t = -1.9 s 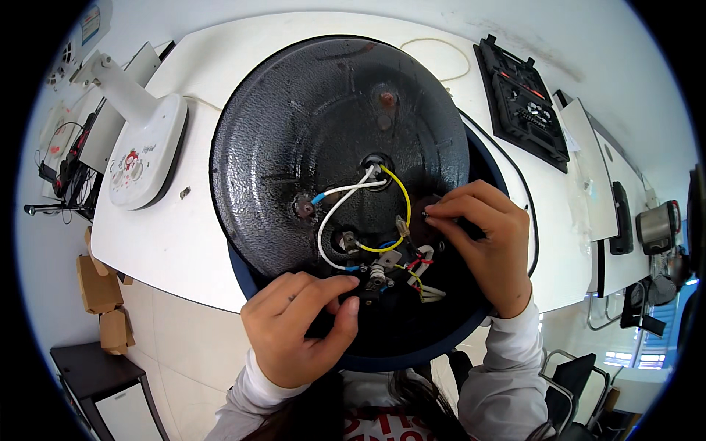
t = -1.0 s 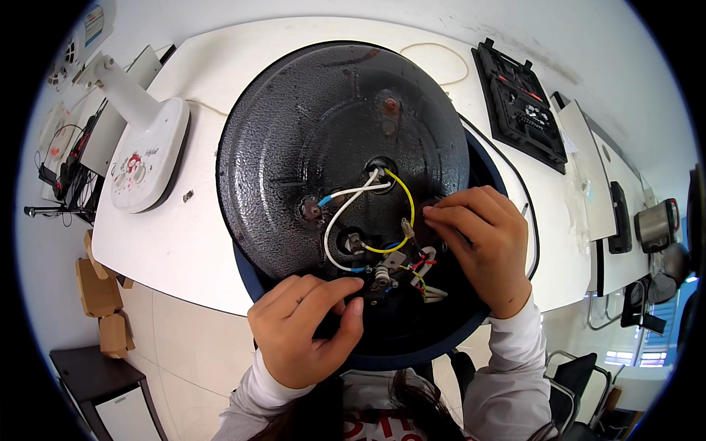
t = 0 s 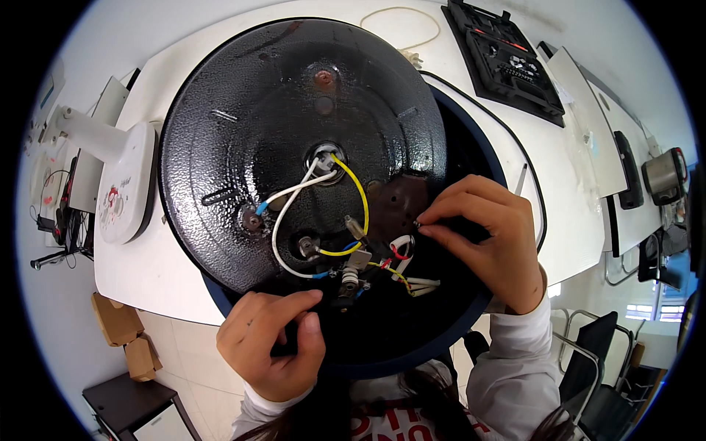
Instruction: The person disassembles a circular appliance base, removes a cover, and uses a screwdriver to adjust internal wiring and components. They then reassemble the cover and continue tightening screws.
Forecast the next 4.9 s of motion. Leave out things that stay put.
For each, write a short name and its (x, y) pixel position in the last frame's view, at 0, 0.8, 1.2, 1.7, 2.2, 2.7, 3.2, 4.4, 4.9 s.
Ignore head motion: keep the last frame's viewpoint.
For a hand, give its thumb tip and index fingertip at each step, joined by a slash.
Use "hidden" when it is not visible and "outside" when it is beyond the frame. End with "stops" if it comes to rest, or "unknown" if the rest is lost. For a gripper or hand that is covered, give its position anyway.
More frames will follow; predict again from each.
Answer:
small silver screw: (417, 225) (412, 228) (499, 209) (323, 377) (267, 349) hidden hidden hidden hidden
small metal clip: (165, 217) (165, 217) (165, 217) (165, 217) (165, 217) (171, 210) (176, 204) (180, 268) (440, 238)
red wire with white sleeve: (402, 251) (402, 251) (402, 251) hidden hidden hidden hidden (421, 219) (420, 235)
left hand: (309, 313)/(308, 292) (311, 314)/(312, 295) (299, 321)/(295, 302) (317, 378)/(312, 370) (262, 358)/(265, 346) (191, 195)/(187, 193) (175, 210)/(175, 200) (175, 273)/(164, 271) (398, 232)/(410, 211)
right hand: (432, 231)/(431, 216) (426, 230)/(425, 220) (498, 218)/(508, 210) (327, 382)/(320, 388) (291, 354)/(267, 357) (309, 360)/(274, 359) (304, 367)/(273, 364) (445, 218)/(441, 192) (441, 227)/(442, 186)

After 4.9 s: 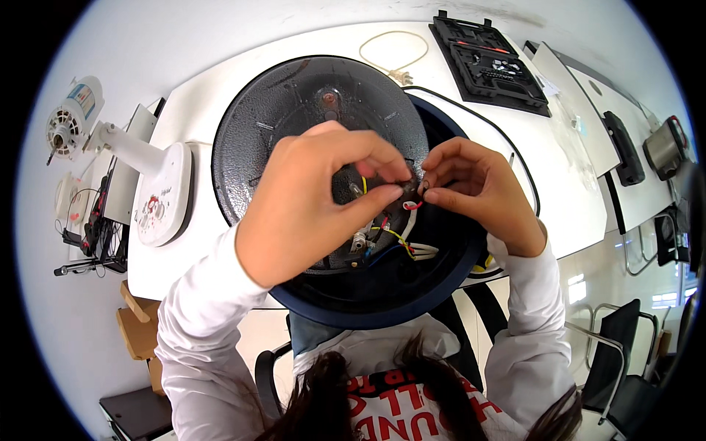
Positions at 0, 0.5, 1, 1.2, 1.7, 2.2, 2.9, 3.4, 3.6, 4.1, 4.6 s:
small metal clip: (407, 184) (418, 196) (412, 206) (412, 206) (428, 198) (416, 178) (428, 158) (434, 164) (435, 184) hidden hidden
red wire with white sleeve: (413, 208) (412, 218) (405, 227) (406, 224) (417, 214) (418, 204) (424, 186) (441, 183) (446, 188) (449, 210) (428, 202)
left hand: (386, 194)/(391, 177) (399, 201)/(407, 183) (397, 209)/(407, 195) (399, 212)/(404, 196) (369, 200)/(389, 165) (300, 222)/(316, 189) (434, 305)/(433, 258) (427, 277)/(408, 237) (424, 275)/(403, 249) (420, 274)/(404, 258) (417, 262)/(413, 230)
right hand: (427, 198)/(424, 168) (426, 206)/(437, 175) (416, 217)/(426, 185) (414, 215)/(423, 180) (440, 203)/(438, 183) (429, 178)/(423, 169) (439, 152)/(434, 142) (451, 159)/(441, 147) (456, 174)/(441, 165) (450, 201)/(444, 191) (451, 198)/(451, 191)

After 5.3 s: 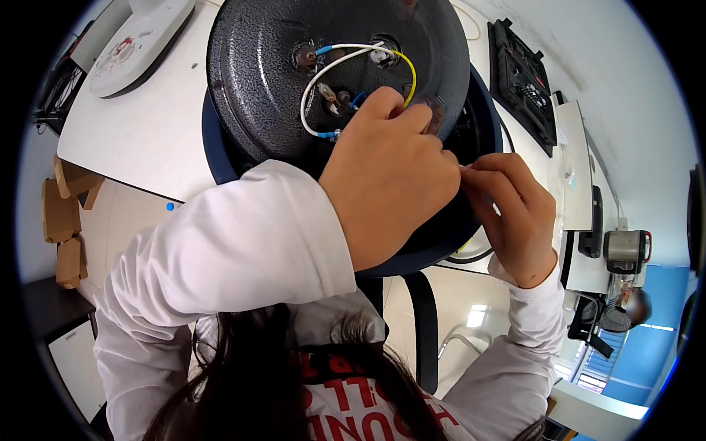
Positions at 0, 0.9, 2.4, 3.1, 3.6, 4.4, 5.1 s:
black and yellow screwdriver: (463, 246) (463, 246) (463, 246) (463, 246) (463, 246) (475, 231) (564, 248)
red wire with white sleeve: hidden hidden (417, 168) (419, 155) (411, 166) (440, 139) (440, 139)
left hand: (412, 181)/(421, 168) (391, 202)/(407, 174) (407, 279)/(398, 248) (364, 222)/(385, 164) (379, 224)/(404, 157) (371, 223)/(409, 156) (366, 226)/(413, 159)
right hand: (467, 189)/(468, 173) (428, 148)/(425, 135) (437, 164)/(438, 143) (436, 161)/(434, 144) (437, 156)/(428, 143) (488, 238)/(480, 220) (613, 304)/(635, 270)

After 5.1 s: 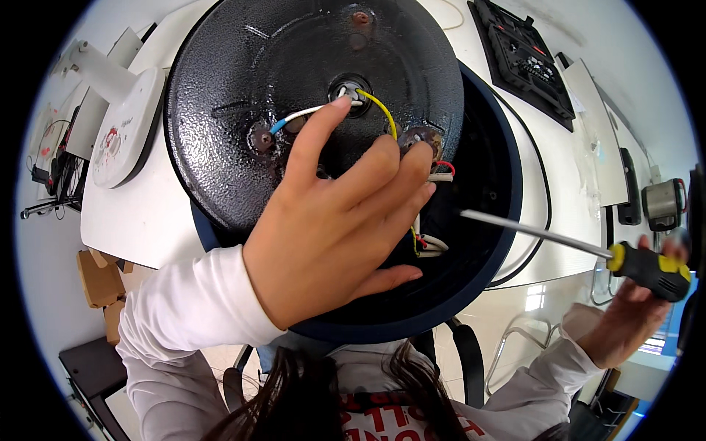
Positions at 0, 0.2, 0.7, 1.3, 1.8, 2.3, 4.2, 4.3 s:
black and yellow screwdriver: (601, 252) (577, 228) (575, 228) (569, 249) (570, 257) (573, 223) (581, 224) (583, 220)
left hand: (387, 274)/(419, 198) (390, 273)/(415, 202) (394, 272)/(415, 201) (395, 273)/(417, 203) (405, 268)/(419, 201) (412, 264)/(422, 198) (417, 258)/(421, 195) (417, 257)/(422, 195)
right hand: (654, 306)/(676, 254) (638, 284)/(661, 232) (633, 284)/(660, 236) (608, 321)/(665, 273) unknown

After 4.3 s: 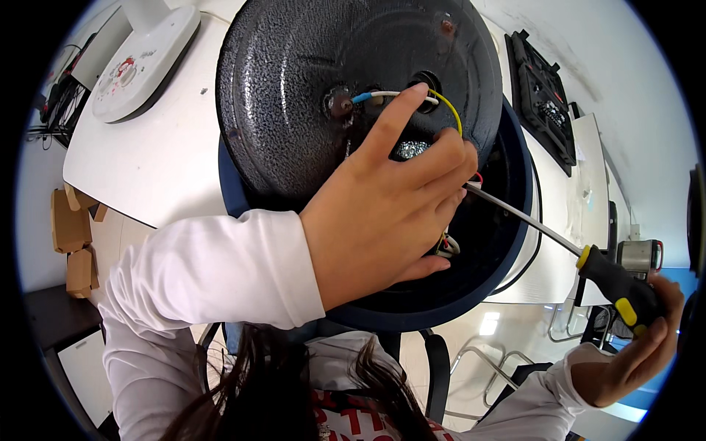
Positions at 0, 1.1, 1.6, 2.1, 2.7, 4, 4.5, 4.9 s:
left hand: (427, 259)/(446, 202) (430, 251)/(445, 194) (432, 250)/(447, 194) (434, 249)/(447, 194) (434, 245)/(446, 192) (433, 250)/(447, 195) stops
right hand: (651, 338)/(660, 288) (663, 334)/(649, 301) (646, 333)/(652, 315) (636, 354)/(656, 317) (642, 374)/(670, 299) (647, 348)/(672, 279) (610, 375)/(648, 337) (643, 343)/(677, 274)

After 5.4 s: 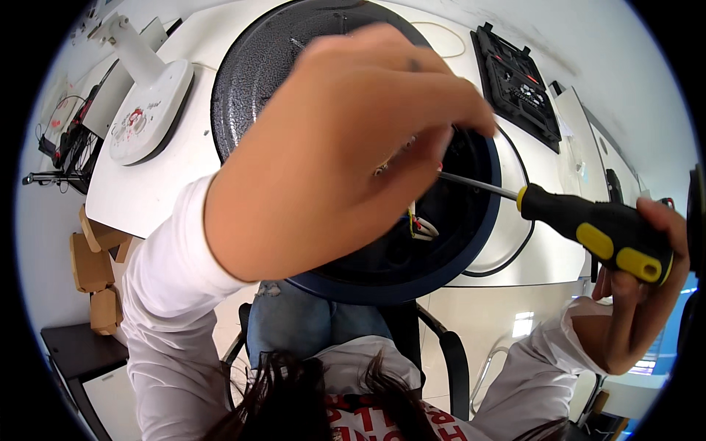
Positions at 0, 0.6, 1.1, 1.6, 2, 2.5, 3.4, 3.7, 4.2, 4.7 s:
black and yellow screwdriver: (552, 208) (554, 188) (560, 203) (571, 217) (579, 191) (571, 187) (577, 202) (583, 188) (576, 218) (578, 230)
left hand: (409, 142)/(458, 140) (487, 192)/(490, 175) (516, 219)/(520, 181) (546, 249)/(553, 199) (562, 229)/(582, 170) (564, 224)/(558, 172) (548, 238)/(562, 171) (555, 226)/(574, 165) (553, 253)/(572, 189) (561, 240)/(564, 192)
right hand: (610, 284)/(652, 201) (614, 240)/(646, 186) (620, 258)/(667, 158) (585, 324)/(650, 167) (589, 271)/(652, 128) (606, 233)/(664, 141) (598, 277)/(656, 163) (630, 264)/(676, 163) (583, 294)/(647, 193) (602, 297)/(656, 212)

